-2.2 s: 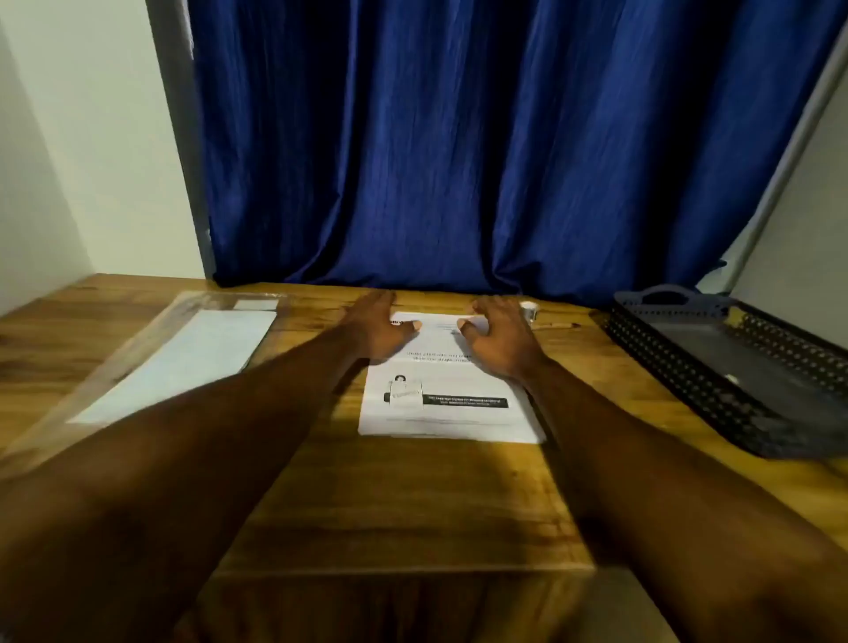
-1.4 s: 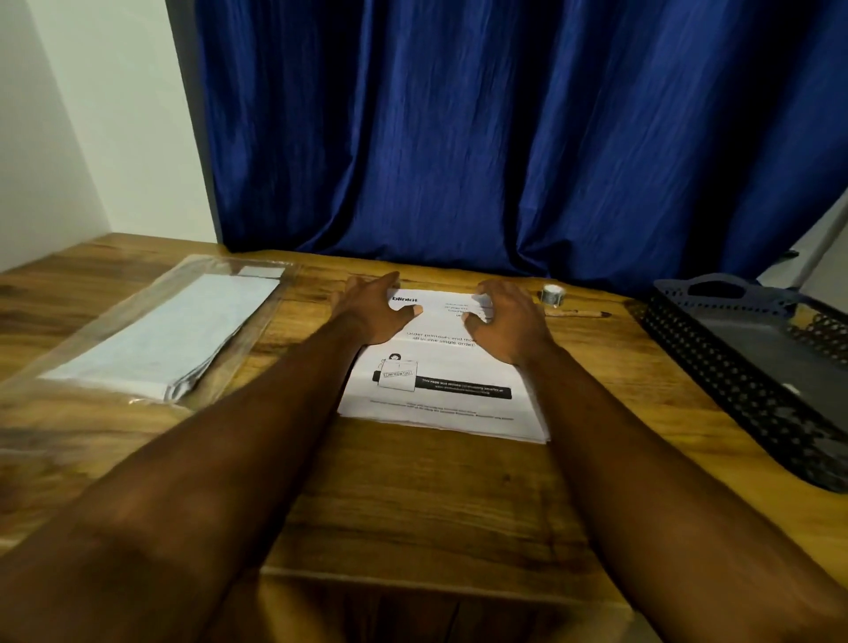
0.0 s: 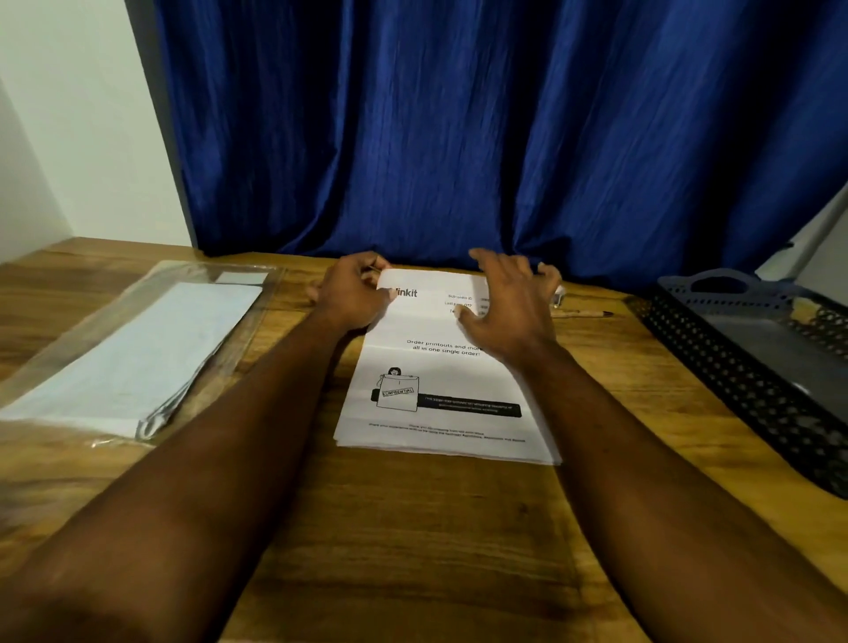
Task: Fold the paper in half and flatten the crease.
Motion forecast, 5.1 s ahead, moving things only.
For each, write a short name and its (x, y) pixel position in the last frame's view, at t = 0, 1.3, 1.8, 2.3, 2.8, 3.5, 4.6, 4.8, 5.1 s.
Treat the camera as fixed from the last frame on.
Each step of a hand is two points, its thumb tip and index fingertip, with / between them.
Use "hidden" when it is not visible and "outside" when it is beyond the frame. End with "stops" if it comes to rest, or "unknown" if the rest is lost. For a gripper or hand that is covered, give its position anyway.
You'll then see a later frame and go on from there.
white Blinkit printed sheet: (444, 365) (447, 378) (454, 379) (449, 363) (448, 351) (438, 345) (455, 334) (450, 330) (458, 318)
sheet with printed tables: hidden hidden hidden (450, 433) (450, 433) (450, 433) (450, 433) (458, 396) (455, 368)
left hand: (401, 295)/(394, 277) (422, 332)/(415, 322) (426, 330)/(412, 295) (417, 297)/(414, 290) (408, 312)/(418, 285) (428, 329)/(420, 337) (437, 338)/(427, 279) (417, 307)/(426, 289) (412, 300)/(425, 295)
right hand: (459, 309)/(477, 255) (439, 328)/(435, 306) (470, 317)/(483, 301) (459, 330)/(475, 270) (481, 312)/(477, 296) (452, 316)/(447, 315) (465, 324)/(487, 278) (481, 306)/(481, 290) (489, 304)/(482, 298)

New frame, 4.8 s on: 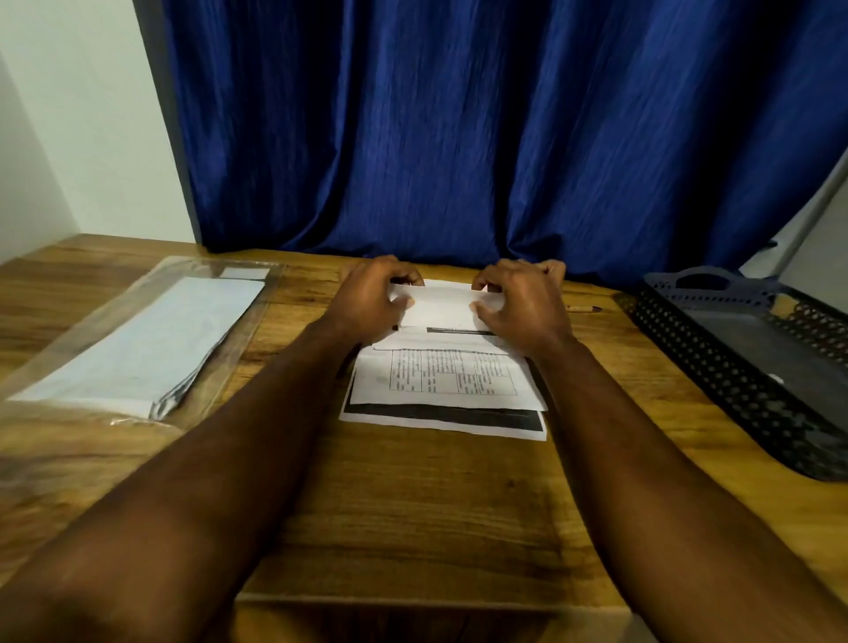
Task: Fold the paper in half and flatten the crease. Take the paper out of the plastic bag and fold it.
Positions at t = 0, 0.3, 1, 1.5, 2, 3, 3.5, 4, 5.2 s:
sheet with printed tables: (447, 367) (445, 346) (441, 357) stops
white envelope: (156, 341) (156, 341) (156, 341) (156, 341) (156, 341) (156, 341) (171, 329) (182, 351) (158, 368)
clear plastic bag of envelopes: (147, 350) (147, 350) (147, 350) (147, 350) (147, 350) (178, 361) (190, 353) (196, 352) (196, 345)
left hand: (413, 301)/(422, 284) (409, 294)/(421, 289) (425, 324)/(412, 324) (426, 319)/(423, 300) (426, 320)/(424, 298) (219, 338)/(181, 339) (226, 392)/(239, 346) (222, 331)/(214, 339) (214, 336)/(205, 347)
right hand: (475, 300)/(475, 285) (482, 298)/(476, 292) (468, 315)/(461, 302) (442, 319)/(443, 299) (483, 319)/(492, 309) (344, 336)/(343, 321) (289, 352)/(282, 328) (218, 386)/(219, 360) (213, 366)/(184, 341)

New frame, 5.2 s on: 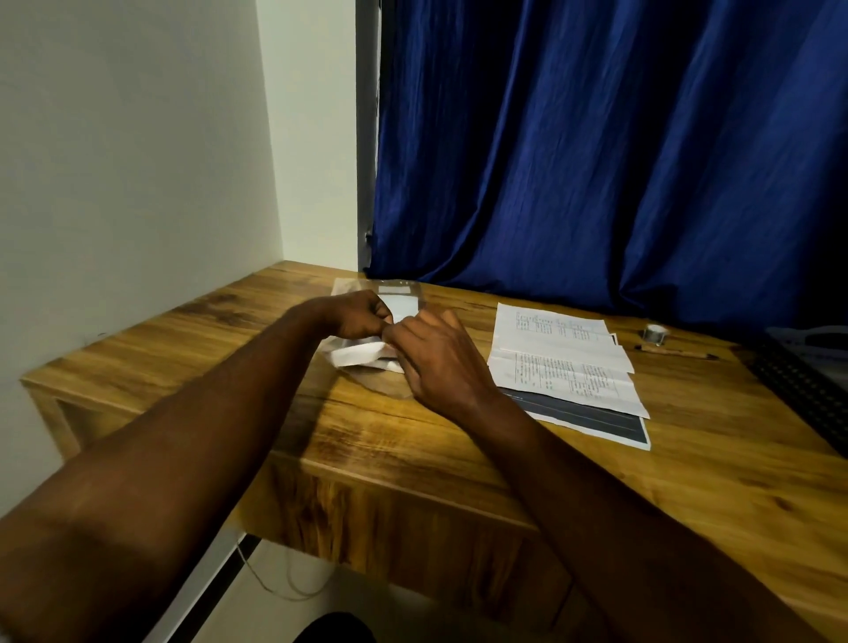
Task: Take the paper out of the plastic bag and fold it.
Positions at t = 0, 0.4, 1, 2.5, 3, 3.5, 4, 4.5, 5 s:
white Blinkit printed sheet: (560, 346) (560, 346) (560, 346) (560, 346) (560, 346) (568, 343) (575, 339) (582, 336) (591, 349)
white envelope: (374, 346) (376, 345) (383, 329) (546, 276) (526, 294) (513, 309) (497, 328) (478, 326) (477, 327)
clear plastic bag of envelopes: (375, 341) (376, 340) (378, 350) (359, 330) stops
left hand: (389, 335)/(380, 343) (393, 334)/(380, 342) (378, 323)/(382, 320) (475, 270)/(457, 262) (463, 283)/(436, 267) (467, 278)/(438, 245) (554, 365)/(550, 293) (539, 367)/(525, 294) (540, 367)/(525, 295)
right hand: (400, 352)/(386, 332) (397, 364)/(394, 344) (422, 311)/(416, 304) (637, 287)/(634, 282) (605, 299)/(591, 306) (597, 319)/(591, 319) (569, 330)/(566, 330) (551, 344)/(571, 313) (585, 339)/(588, 331)

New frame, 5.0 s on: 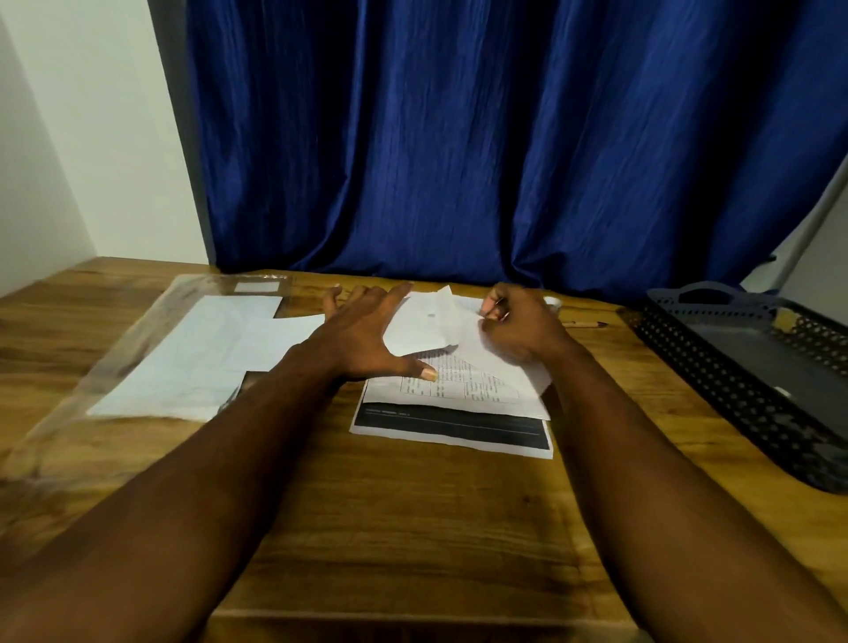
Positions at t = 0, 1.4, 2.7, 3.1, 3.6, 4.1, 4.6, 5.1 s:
white Blinkit printed sheet: (484, 343) (503, 353) (496, 354) (491, 350) (489, 347) (479, 334) (470, 339) hidden
left hand: (433, 367)/(410, 281) (430, 371)/(417, 298) (441, 373)/(433, 299) (434, 360)/(421, 294) (439, 366)/(431, 287) (444, 366)/(430, 282) (445, 364)/(429, 277) (446, 360)/(430, 274)
right hand: (480, 324)/(483, 316) (474, 345)/(477, 302) (453, 320)/(462, 302) (488, 334)/(488, 332) (464, 319)/(473, 285) (466, 306)/(478, 285) (452, 313)/(465, 293) (454, 314)/(470, 287)

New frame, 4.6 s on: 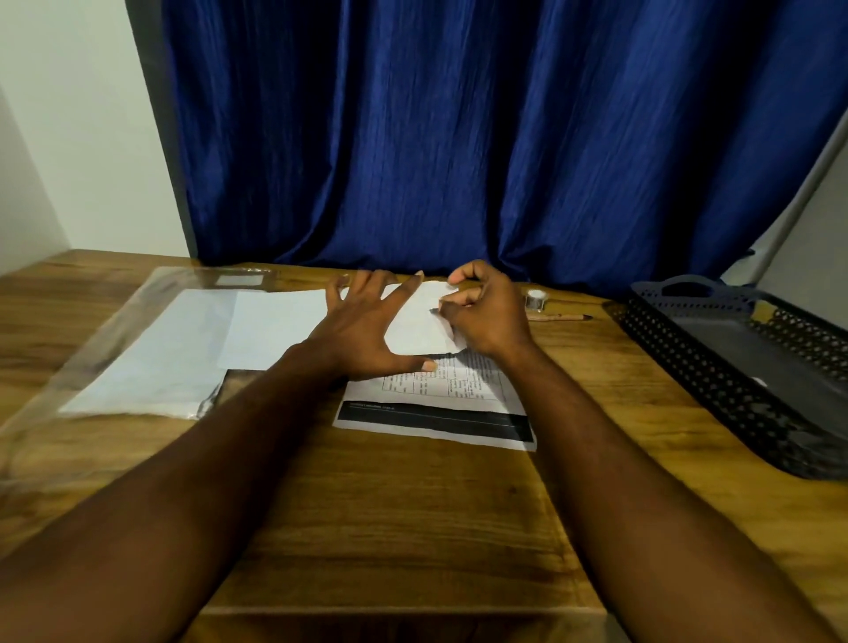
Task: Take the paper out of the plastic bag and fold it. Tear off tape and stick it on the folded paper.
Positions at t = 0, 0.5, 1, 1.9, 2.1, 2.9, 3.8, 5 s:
white envelope: (331, 323) (331, 323) (344, 334) (340, 338) (341, 339) (375, 283) (379, 344) (365, 340)
small tape roll: (535, 301) (535, 301) (535, 301) (535, 301) (535, 301) (535, 301) (535, 301) (511, 277)
left hand: (431, 358)/(416, 270) (433, 353)/(417, 267) (441, 367)/(430, 299) (434, 353)/(414, 303) (436, 358)/(420, 305) (428, 280)/(439, 267) (467, 354)/(456, 353) (463, 323)/(459, 301)
right hand: (439, 307)/(452, 286) (440, 307)/(456, 280) (447, 326)/(466, 298) (433, 358)/(439, 317) (444, 369)/(447, 315) (471, 292)/(473, 283) (480, 335)/(476, 337) (508, 287)/(511, 291)

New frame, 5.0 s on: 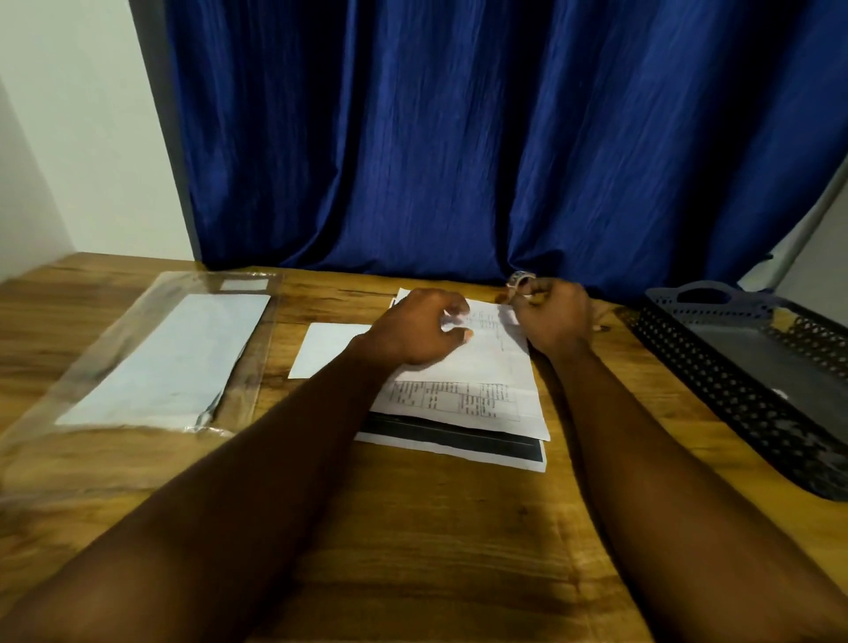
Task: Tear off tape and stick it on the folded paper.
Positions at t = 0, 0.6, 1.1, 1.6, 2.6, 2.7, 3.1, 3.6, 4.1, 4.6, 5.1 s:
small tape roll: (522, 284) (458, 294) (454, 301) (457, 300) (454, 306) (455, 303) (458, 304) (540, 285) (539, 296) (543, 300) (548, 305)
piece of tape: hidden hidden hidden hidden (485, 270) (477, 280) (464, 288) (526, 299) (508, 290) (488, 281) (451, 290)
left hand: (472, 331)/(468, 308) (465, 315)/(461, 275) (468, 319)/(459, 282) (468, 325)/(450, 293) (464, 325)/(433, 256) (465, 324)/(432, 255) (478, 322)/(438, 263) (485, 342)/(469, 315) (485, 345)/(469, 315) (459, 322)/(467, 311) (426, 293)/(431, 304)
right hand: (518, 293)/(521, 297) (472, 298)/(458, 300) (463, 310)/(460, 281) (477, 295)/(469, 293) (494, 274)/(486, 270) (487, 286)/(476, 289) (474, 295)/(465, 298) (540, 300)/(534, 300) (542, 300)/(538, 299) (500, 286)/(494, 283) (466, 299)/(462, 291)

